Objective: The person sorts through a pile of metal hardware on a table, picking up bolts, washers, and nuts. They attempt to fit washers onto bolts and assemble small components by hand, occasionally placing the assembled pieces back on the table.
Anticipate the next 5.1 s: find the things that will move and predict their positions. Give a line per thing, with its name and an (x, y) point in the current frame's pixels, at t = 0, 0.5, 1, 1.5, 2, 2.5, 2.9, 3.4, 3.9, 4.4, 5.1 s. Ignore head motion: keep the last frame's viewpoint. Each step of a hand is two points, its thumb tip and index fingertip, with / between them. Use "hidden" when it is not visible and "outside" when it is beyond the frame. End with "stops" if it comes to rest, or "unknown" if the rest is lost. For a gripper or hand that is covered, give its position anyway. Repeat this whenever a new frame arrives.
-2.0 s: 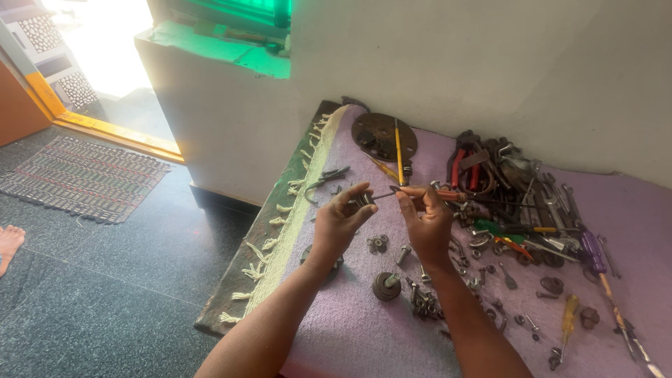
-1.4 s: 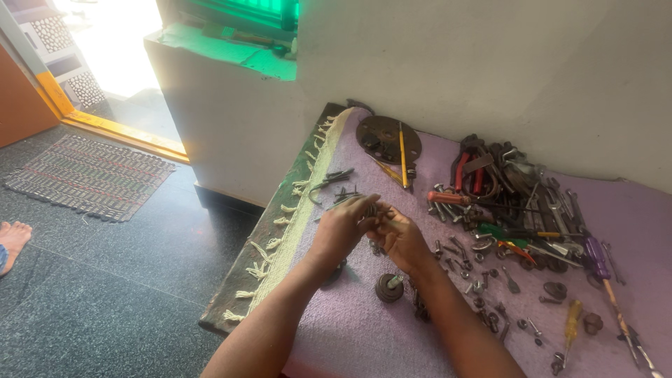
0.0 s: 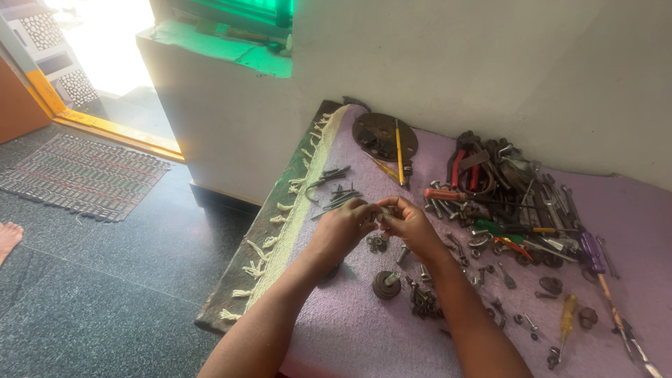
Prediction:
long thin bolt: (376, 215) (372, 224) (368, 222) (364, 223) (365, 217) (369, 201) (366, 203) (365, 201) (366, 202) (370, 202) (376, 201)
large rusty washer: hidden hidden hidden hidden hidden (398, 195) (389, 197) (384, 197) (384, 200) (376, 200) (371, 203)
left hand: (377, 226)/(377, 208) (370, 227)/(372, 209) (373, 226)/(374, 209) (368, 226)/(368, 209) (363, 217)/(368, 204) (367, 209)/(366, 190) (371, 211)/(365, 192) (370, 207)/(364, 187) (371, 209)/(368, 188) (369, 207)/(372, 191) (362, 201)/(370, 185)
right hand: (380, 215)/(377, 209) (382, 227)/(377, 219) (387, 218)/(384, 211) (368, 240)/(369, 222) (376, 215)/(376, 215) (405, 193)/(396, 196) (395, 195)/(388, 196) (392, 197)/(384, 194) (400, 198)/(393, 196) (378, 208)/(378, 189) (382, 205)/(379, 198)

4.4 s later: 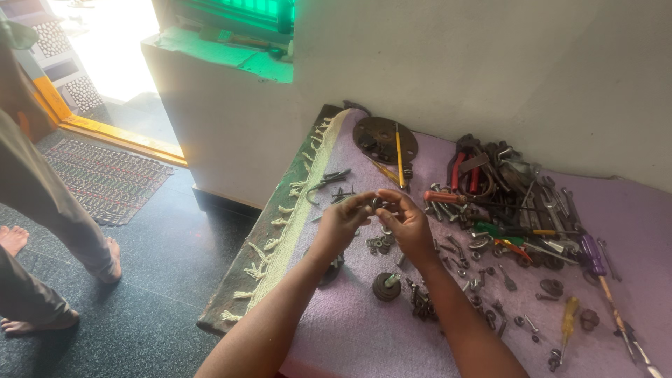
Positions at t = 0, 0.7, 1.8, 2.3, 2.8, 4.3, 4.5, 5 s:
long thin bolt: (371, 206) (376, 205) (392, 212) (385, 207) (382, 213) (384, 212) (383, 212) (371, 207)
large rusty washer: (377, 204) (372, 207) (387, 217) (379, 210) (377, 215) hidden hidden hidden
left hand: (370, 211)/(372, 195) (362, 204)/(371, 189) (378, 215)/(387, 205) (382, 218)/(380, 202) (386, 223)/(388, 202) (381, 217)/(389, 206) (382, 215)/(389, 211) (372, 214)/(373, 210)
right hand: (379, 212)/(379, 192) (383, 208)/(379, 202) (402, 200)/(400, 190) (399, 202)/(397, 190) (390, 209)/(389, 187) (394, 205)/(392, 186) (390, 207)/(388, 189) (388, 220)/(383, 211)

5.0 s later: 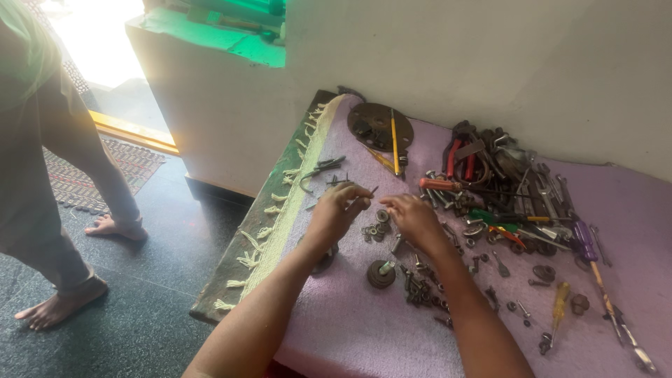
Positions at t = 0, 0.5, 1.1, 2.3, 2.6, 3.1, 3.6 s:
long thin bolt: (369, 195) (361, 179) (370, 203) stops
small silver washer: hidden hidden (380, 192) (365, 200) (368, 210) stops
left hand: (370, 203)/(371, 199) (363, 188)/(360, 186) (366, 211)/(370, 206) (359, 203)/(367, 192) (362, 208)/(368, 201) (362, 206)/(368, 198) (365, 217)/(370, 205)
right hand: (386, 209)/(381, 200) (380, 221)/(378, 212) (388, 193)/(384, 185) (376, 206)/(372, 200) (377, 207)/(374, 200) (394, 204)/(390, 202) (389, 212)/(391, 202)

